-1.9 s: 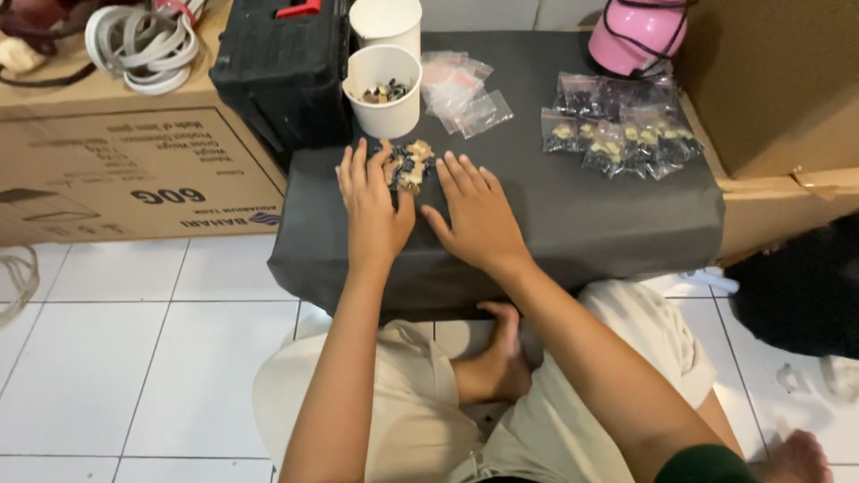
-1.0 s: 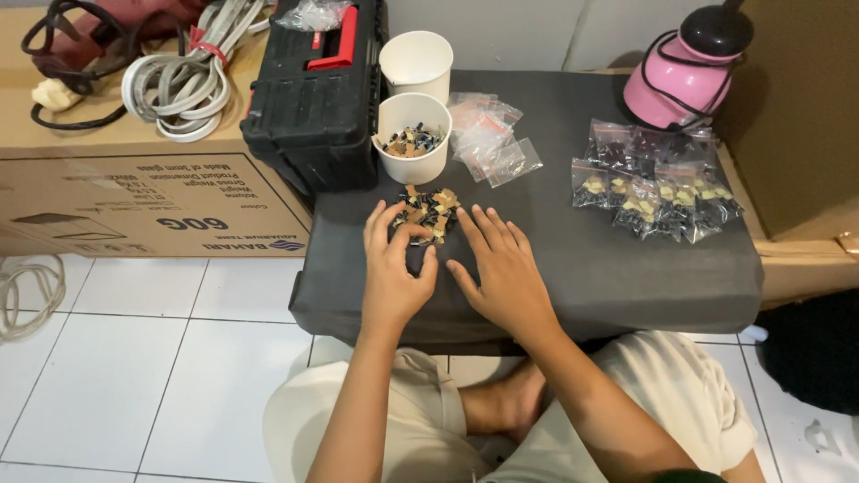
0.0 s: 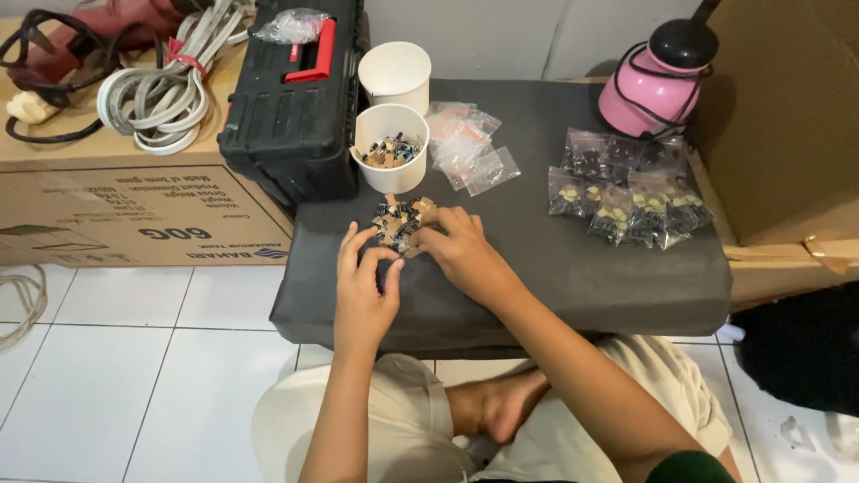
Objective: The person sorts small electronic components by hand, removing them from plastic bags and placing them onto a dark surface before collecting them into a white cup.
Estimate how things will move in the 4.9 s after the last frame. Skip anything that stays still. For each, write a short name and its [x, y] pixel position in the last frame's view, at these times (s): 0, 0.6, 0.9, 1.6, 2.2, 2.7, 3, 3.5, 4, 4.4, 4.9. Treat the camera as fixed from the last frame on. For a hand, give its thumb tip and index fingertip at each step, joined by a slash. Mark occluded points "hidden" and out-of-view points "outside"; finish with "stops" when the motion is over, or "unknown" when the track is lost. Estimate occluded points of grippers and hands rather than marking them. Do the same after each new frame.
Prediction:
small capacitor with tan tape: hidden [475, 228] [474, 225] [481, 227] [488, 220] [501, 206] stops
small capacitor with tan tape: hidden [499, 216] [495, 233] [503, 223] [505, 221] [512, 202] stops
small capacitor with tan tape: hidden hidden hidden hidden hidden hidden hidden hidden [429, 252] [447, 233] [452, 234]
left hand: [398, 259]/[394, 260] [466, 240]/[468, 244] [487, 245]/[478, 243] [474, 238]/[475, 237] [490, 234]/[490, 228] [497, 222]/[500, 214] [501, 220]/[505, 208] [428, 242]/[433, 229] [404, 246]/[402, 242] [401, 247]/[400, 247] [419, 235]/[415, 236]
right hand: [419, 246]/[419, 246] [511, 230]/[497, 221] [510, 241]/[499, 223] [502, 241]/[503, 225] [509, 238]/[504, 222] [515, 217]/[511, 204] [515, 217]/[510, 205] [480, 237]/[481, 208] [443, 250]/[442, 247] [459, 234]/[459, 237] [458, 244]/[454, 237]

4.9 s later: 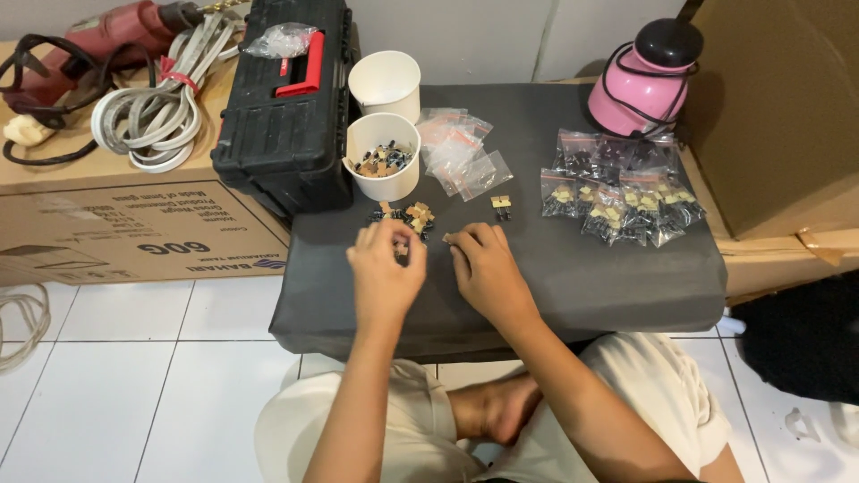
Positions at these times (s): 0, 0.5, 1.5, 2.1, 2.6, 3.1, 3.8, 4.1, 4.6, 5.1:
small capacitor with tan tape: [401, 248] [493, 238] [503, 222] stops
small capacitor with tan tape: [448, 239] [510, 228] [513, 221] stops
small capacitor with tan tape: hidden hidden hidden hidden [401, 251] [400, 248] [474, 252] [477, 251] [490, 250] [506, 244]
small capacitor with tan tape: hidden hidden hidden hidden [418, 246] [422, 246] [492, 251] [514, 246] [518, 246] [519, 238]
left hand: [415, 241]/[411, 243] [489, 248]/[486, 250] [500, 247]/[495, 226] [406, 271]/[388, 266] [394, 262]/[387, 274] [393, 259]/[390, 274] [466, 264]/[457, 277] [472, 260]/[459, 273] [492, 266]/[489, 262] [508, 260]/[505, 251]
right hand: [455, 249]/[450, 242] [521, 250]/[511, 234] [515, 238]/[517, 218] [421, 268]/[420, 246] [431, 253]/[418, 243] [432, 242]/[430, 237] [499, 261]/[493, 254] [523, 267]/[514, 252] [527, 267]/[522, 251] [525, 255]/[524, 241]

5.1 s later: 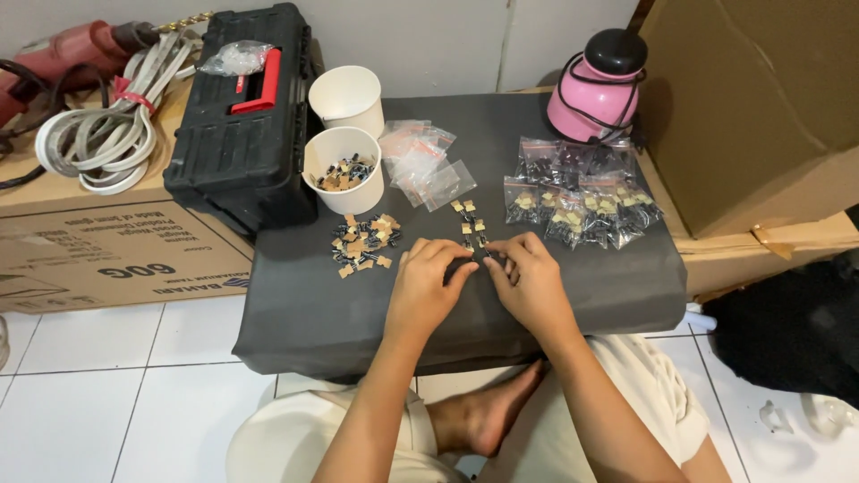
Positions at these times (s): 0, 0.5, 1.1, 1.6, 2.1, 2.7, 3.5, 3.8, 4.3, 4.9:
small capacitor with tan tape: hidden hidden hidden hidden hidden [347, 276] [384, 274] [416, 275] [439, 263] [469, 249]
small capacitor with tan tape: hidden hidden hidden hidden hidden [388, 250] [420, 261] [433, 266] [491, 272] [490, 247]
left hand: [474, 267]/[471, 258] [476, 263]/[471, 249] [466, 255]/[462, 233] [479, 274]/[481, 254] [419, 275]/[424, 262] [344, 277]/[341, 277] [370, 289]/[380, 278] [403, 286]/[409, 270] [467, 279]/[463, 262] [469, 267]/[459, 237]
right hand: [491, 261]/[490, 247] [494, 257]/[492, 243] [496, 248]/[483, 227] [495, 258]/[490, 247] [458, 278]/[455, 254] [391, 256]/[390, 256] [410, 271]/[397, 271] [432, 287]/[428, 284] [486, 277]/[482, 266] [484, 256]/[486, 242]

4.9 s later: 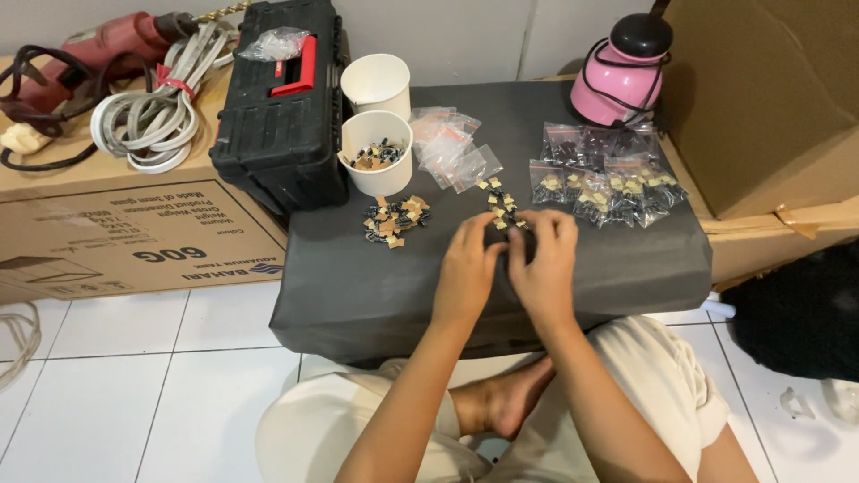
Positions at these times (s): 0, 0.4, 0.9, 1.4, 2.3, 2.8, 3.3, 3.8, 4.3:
small capacitor with tan tape: hidden hidden [413, 220] [434, 222] [512, 256] [530, 227] hidden hidden hidden
small capacitor with tan tape: hidden hidden hidden hidden [463, 239] [504, 227] hidden hidden hidden
left hand: [500, 243]/[491, 214] [381, 244]/[370, 230] [390, 244]/[386, 231] [415, 237]/[408, 234] [457, 247]/[464, 244] [494, 249]/[500, 226] [465, 222]/[468, 181] [465, 228]/[465, 178] [475, 228]/[457, 183]
right hand: [515, 232]/[518, 218] [419, 248]/[414, 225] [418, 225]/[415, 219] [451, 228]/[437, 221] [529, 273]/[517, 264] [533, 244]/[530, 222] [478, 223]/[484, 174] [472, 209]/[472, 182] [490, 228]/[500, 184]

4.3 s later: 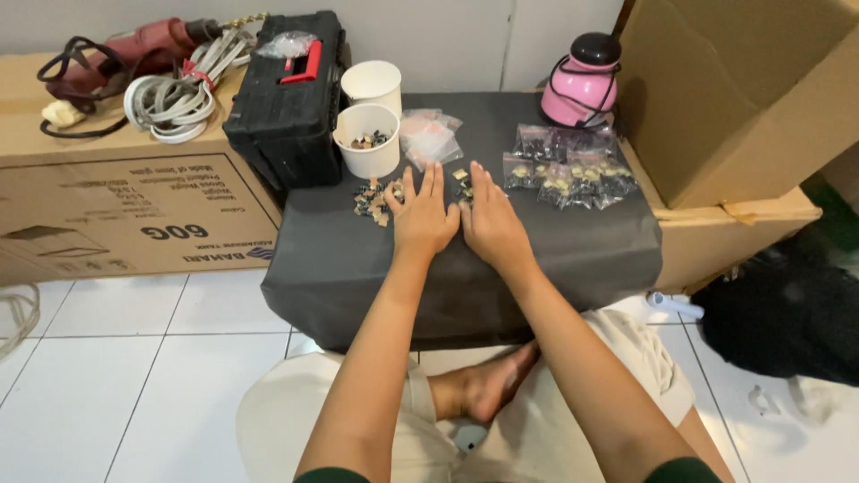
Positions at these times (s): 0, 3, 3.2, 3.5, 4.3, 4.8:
small clear zip bag: [442, 152] [442, 152] [442, 152] [442, 152] [442, 152] [423, 164]
left hand: [451, 207]/[437, 167] [442, 282]/[441, 231] [442, 290]/[439, 225] [443, 304]/[440, 226] [469, 295]/[436, 229] [468, 290]/[435, 228]

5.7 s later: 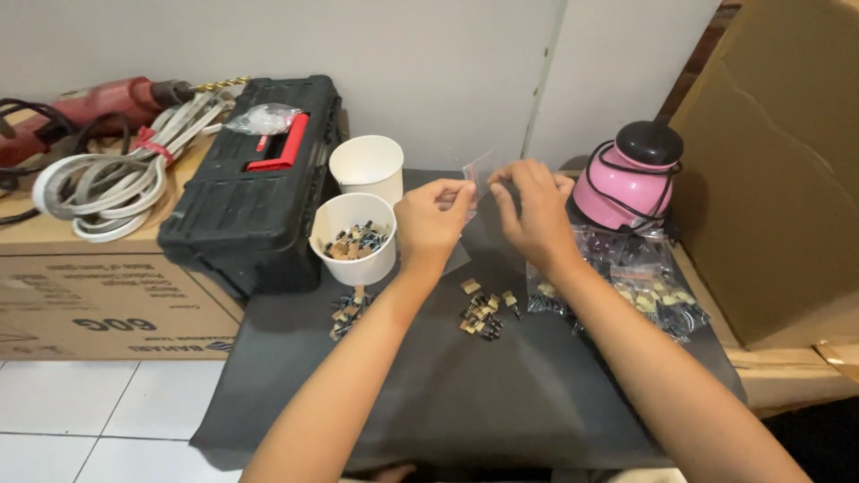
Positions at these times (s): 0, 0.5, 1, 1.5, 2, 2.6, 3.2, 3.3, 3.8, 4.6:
small clear zip bag: [479, 177] [468, 182] [475, 196] [469, 204] [471, 213] [475, 224] [476, 225] [477, 224] [469, 219] [459, 202]
left hand: [471, 189]/[471, 187] [480, 211]/[477, 208] [494, 214]/[494, 219] [487, 216]/[479, 228] [477, 218]/[470, 227] [490, 231]/[495, 197] [503, 243]/[496, 204] [504, 243]/[498, 203] [494, 228]/[487, 192] [476, 204]/[466, 170]
right hand: [494, 188]/[493, 186] [483, 211]/[486, 206] [496, 210]/[496, 213] [495, 217]/[498, 215] [497, 223]/[487, 228] [504, 217]/[486, 215] [507, 219]/[491, 226] [510, 220]/[490, 225] [520, 209]/[502, 225] [489, 284]/[487, 270]

